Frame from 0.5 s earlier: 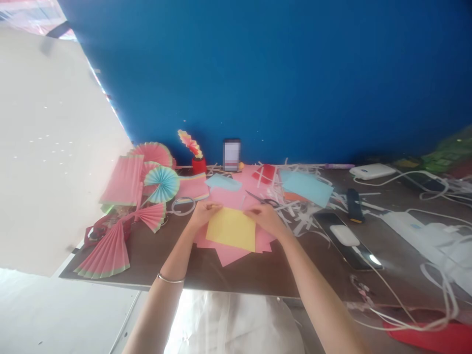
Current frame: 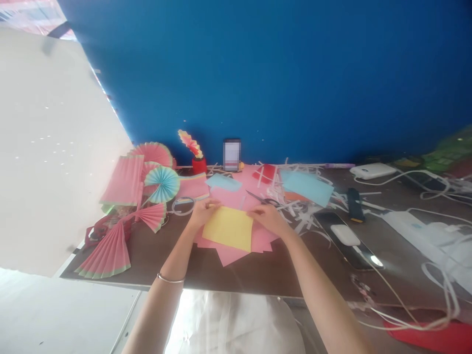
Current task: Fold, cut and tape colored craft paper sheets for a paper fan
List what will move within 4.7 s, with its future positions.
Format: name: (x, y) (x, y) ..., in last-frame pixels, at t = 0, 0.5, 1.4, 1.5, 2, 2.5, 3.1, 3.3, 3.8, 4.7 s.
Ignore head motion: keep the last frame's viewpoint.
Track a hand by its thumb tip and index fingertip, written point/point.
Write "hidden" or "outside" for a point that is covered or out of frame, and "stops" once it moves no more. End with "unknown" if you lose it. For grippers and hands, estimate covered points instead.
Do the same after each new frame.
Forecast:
yellow paper sheet: (229, 227) (233, 228) (235, 230) (236, 230) (239, 233) (240, 233) (233, 207) (234, 206) (237, 209) (227, 223)
left hand: (222, 205)/(220, 204) (224, 207)/(223, 205) (228, 213)/(229, 215) (229, 213)/(230, 216) (229, 214)/(228, 214) (225, 212)/(226, 212) (209, 201)/(211, 203) (210, 200)/(212, 201) (211, 201)/(215, 202) (213, 197)/(214, 198)
right hand: (248, 212)/(247, 217) (252, 210)/(249, 214) (251, 209)/(247, 214) (248, 210)/(245, 213) (241, 212)/(237, 218) (242, 214)/(239, 219) (236, 181)/(235, 172) (232, 168)/(231, 159) (235, 166)/(234, 161) (242, 207)/(242, 212)

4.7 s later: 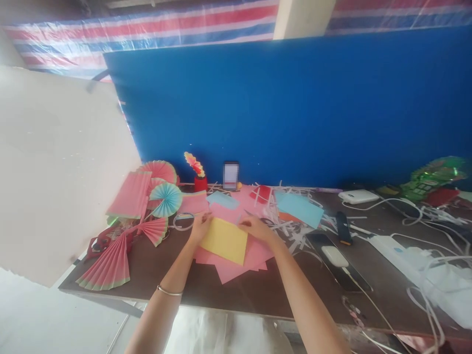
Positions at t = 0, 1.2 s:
yellow paper sheet: (225, 240) (232, 203)
left hand: (213, 214)/(214, 214) (219, 218)/(224, 214)
right hand: (239, 224)/(239, 229) (236, 220)/(234, 219)

